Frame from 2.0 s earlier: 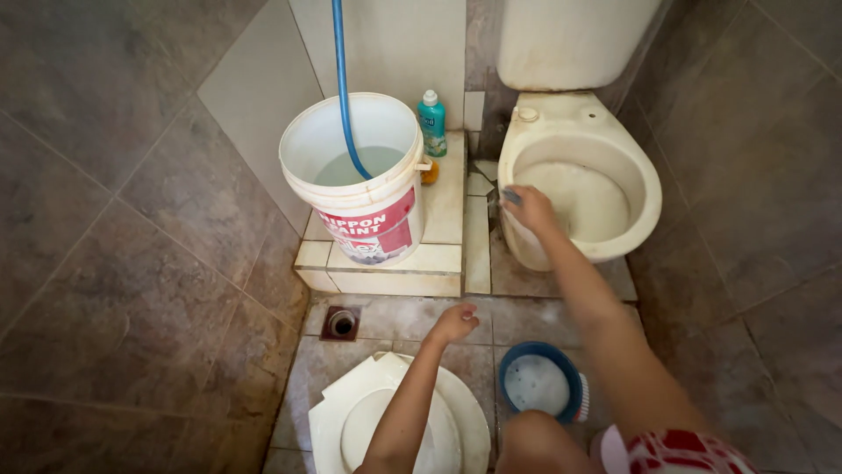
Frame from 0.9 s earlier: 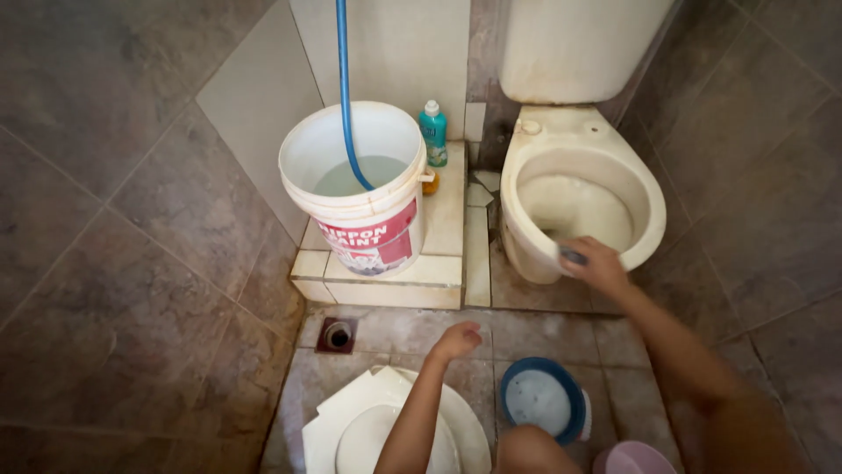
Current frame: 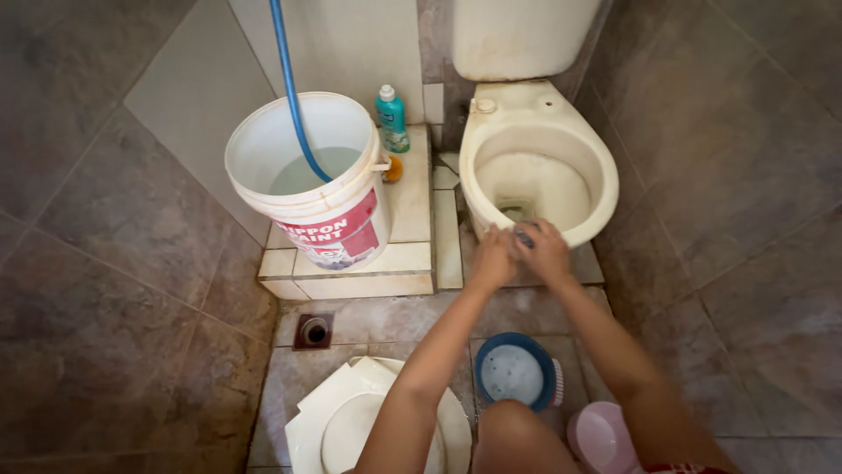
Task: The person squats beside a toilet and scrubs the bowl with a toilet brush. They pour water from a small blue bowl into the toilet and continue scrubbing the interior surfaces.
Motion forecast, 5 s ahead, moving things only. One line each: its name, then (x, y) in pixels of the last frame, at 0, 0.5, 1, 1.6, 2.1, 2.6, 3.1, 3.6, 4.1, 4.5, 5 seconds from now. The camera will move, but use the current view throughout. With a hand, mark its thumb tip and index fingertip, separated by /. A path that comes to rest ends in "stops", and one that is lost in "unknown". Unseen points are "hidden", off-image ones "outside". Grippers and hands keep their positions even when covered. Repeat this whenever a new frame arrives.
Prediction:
dark gray scrubbing cloth: (525, 237) (539, 240) (583, 193) (584, 172) (505, 206) (471, 130) (527, 225) (489, 206) stops
left hand: (512, 258)/(510, 230) (517, 249)/(523, 224) (510, 258)/(516, 222) (512, 264)/(514, 220) (494, 250)/(489, 223) (461, 259)/(463, 238) (484, 268)/(485, 246) (494, 265)/(492, 244) (482, 278)/(479, 259) (471, 274)/(472, 256) (469, 290)/(469, 276)
right hand: (514, 238)/(515, 225) (526, 232)/(530, 227) (582, 197)/(585, 186) (587, 177)/(591, 165) (503, 226)/(495, 208) (464, 148)/(462, 133) (519, 237)/(514, 215) (482, 203)/(490, 199) (546, 218)/(550, 221) (503, 209)/(510, 213) (482, 225)/(479, 210)

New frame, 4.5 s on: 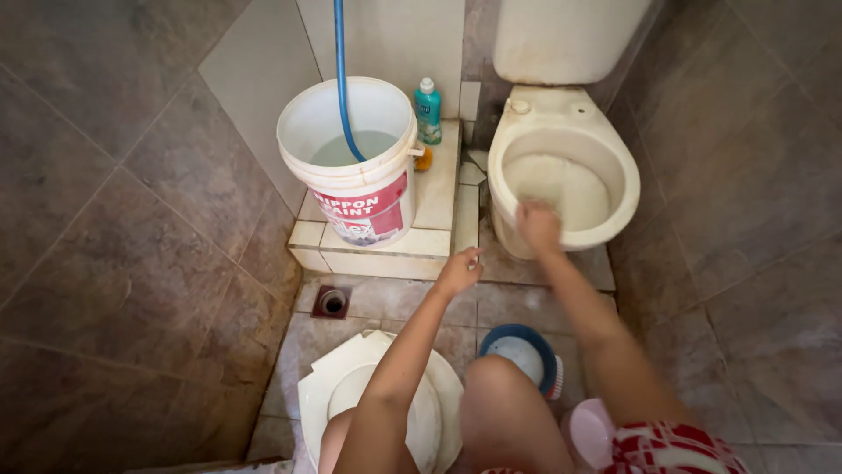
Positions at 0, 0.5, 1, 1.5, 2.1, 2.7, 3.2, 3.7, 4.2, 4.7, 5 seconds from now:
dark gray scrubbing cloth: (505, 197) (504, 195) (525, 233) (480, 187) (472, 198) (482, 196) (489, 194) (548, 248) (631, 268) (632, 218) (635, 207)
left hand: (481, 264)/(483, 247) (477, 280)/(478, 267) (456, 292)/(455, 278) (445, 291)/(445, 278) (465, 289)/(465, 279) (461, 293)/(459, 283) (469, 302)/(466, 291) (471, 324)/(469, 311) (534, 308)/(541, 294) (557, 261)/(563, 233) (552, 260)/(567, 230)
right hand: (520, 205)/(526, 209) (497, 216)/(496, 201) (514, 240)/(510, 235) (492, 225)/(491, 210) (491, 218)/(487, 208) (536, 250)/(533, 241) (496, 222)/(496, 208) (558, 262)/(553, 255) (615, 264)/(633, 250) (612, 216)/(628, 210) (606, 212)/(619, 202)

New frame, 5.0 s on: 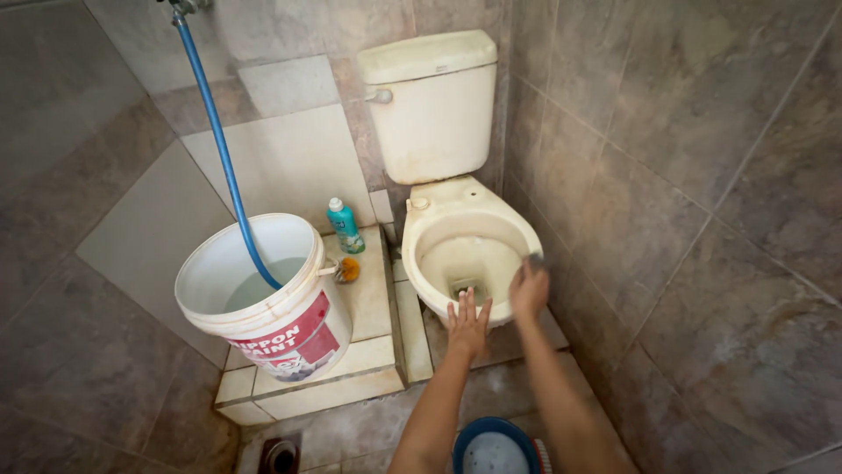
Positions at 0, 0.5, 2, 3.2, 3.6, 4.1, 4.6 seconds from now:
dark gray scrubbing cloth: (534, 262) (542, 251) (421, 436) (361, 443) stops
white and orange toilet brush: (346, 270) (346, 270) (346, 270) hidden hidden (360, 309) (368, 374)
left hand: (484, 332)/(488, 299) (491, 335)/(494, 306) (434, 441)/(406, 422) (291, 262)/(290, 274) (291, 261)/(289, 272) (290, 262)/(289, 273) (346, 333)/(323, 308)
right hand: (519, 271)/(527, 259) (528, 264)/(533, 249) (407, 420)/(411, 427) (334, 265)/(343, 261) (326, 281)/(340, 270) (361, 322)/(380, 301) (373, 363)/(380, 360)

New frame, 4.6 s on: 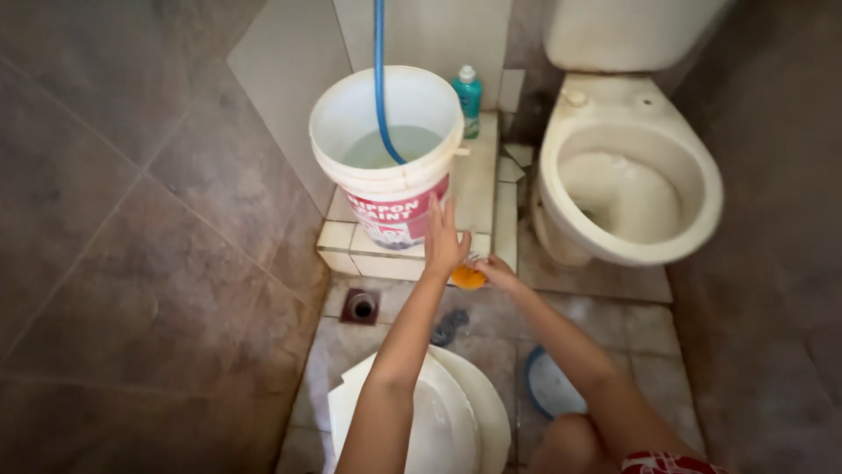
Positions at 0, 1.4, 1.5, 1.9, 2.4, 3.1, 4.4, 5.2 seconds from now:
white and orange toilet brush: (468, 273) (462, 315) (460, 314) (450, 316) (421, 313) (454, 265) (463, 190) (413, 265)
small blue bowl: (555, 383) (505, 352) (505, 345) (501, 336) (518, 293) (628, 156) (605, 156) (471, 284)
left hand: (465, 230)/(449, 198) (468, 303)/(466, 307) (463, 299)/(463, 304) (453, 299)/(454, 306) (426, 293)/(427, 296) (462, 261)/(462, 262) (471, 184)/(476, 184) (424, 254)/(424, 261)
right hand: (469, 262)/(472, 261) (519, 349)/(537, 324) (501, 375)/(508, 343) (513, 372)/(511, 370) (543, 319)/(547, 311) (624, 168)/(629, 152) (625, 165)/(644, 144) (469, 311)/(478, 305)

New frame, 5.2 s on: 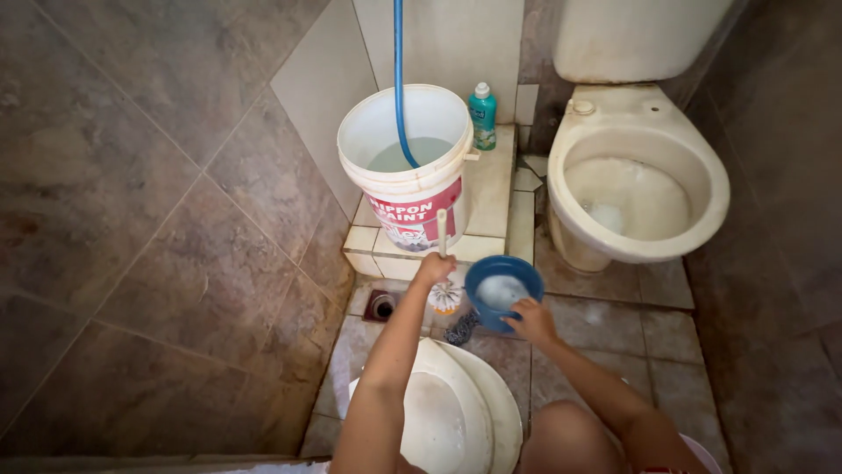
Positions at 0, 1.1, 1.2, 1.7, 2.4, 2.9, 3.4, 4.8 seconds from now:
white and orange toilet brush: (443, 267) (531, 252) (530, 262) (562, 184) (627, 174) (595, 211) (614, 225) (608, 193)
small blue bowl: (503, 292) (531, 332) stops
left hand: (455, 259)/(455, 266) (530, 261)/(532, 250) (536, 273)/(538, 263) (525, 204)/(527, 186) (503, 179)/(490, 167) (465, 176)/(449, 157) (471, 159)/(457, 179) (472, 151)/(458, 172)
right hand: (500, 318)/(509, 312) (550, 221)/(533, 242) (541, 246)/(532, 251) (624, 212)/(613, 203) (637, 193)/(643, 199) (611, 218)/(612, 226) (621, 241)/(623, 245) (627, 206)/(627, 208)

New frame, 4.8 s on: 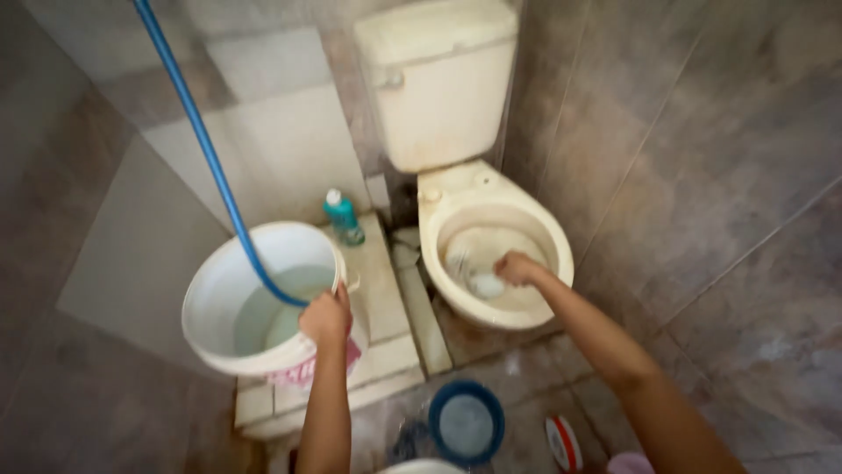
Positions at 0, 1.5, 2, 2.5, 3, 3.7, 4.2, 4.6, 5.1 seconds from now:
white and orange toilet brush: (478, 267) (476, 261) (510, 248) (497, 253) (478, 249) (505, 241) (496, 237) (506, 212) (512, 205)
right hand: (497, 275)/(497, 274) (494, 276)/(495, 271) (531, 265)/(532, 259) (509, 273)/(510, 267) (489, 276)/(490, 269) (501, 269)/(506, 260) (501, 271)/(504, 258) (515, 248)/(516, 236) (522, 243)/(523, 232)

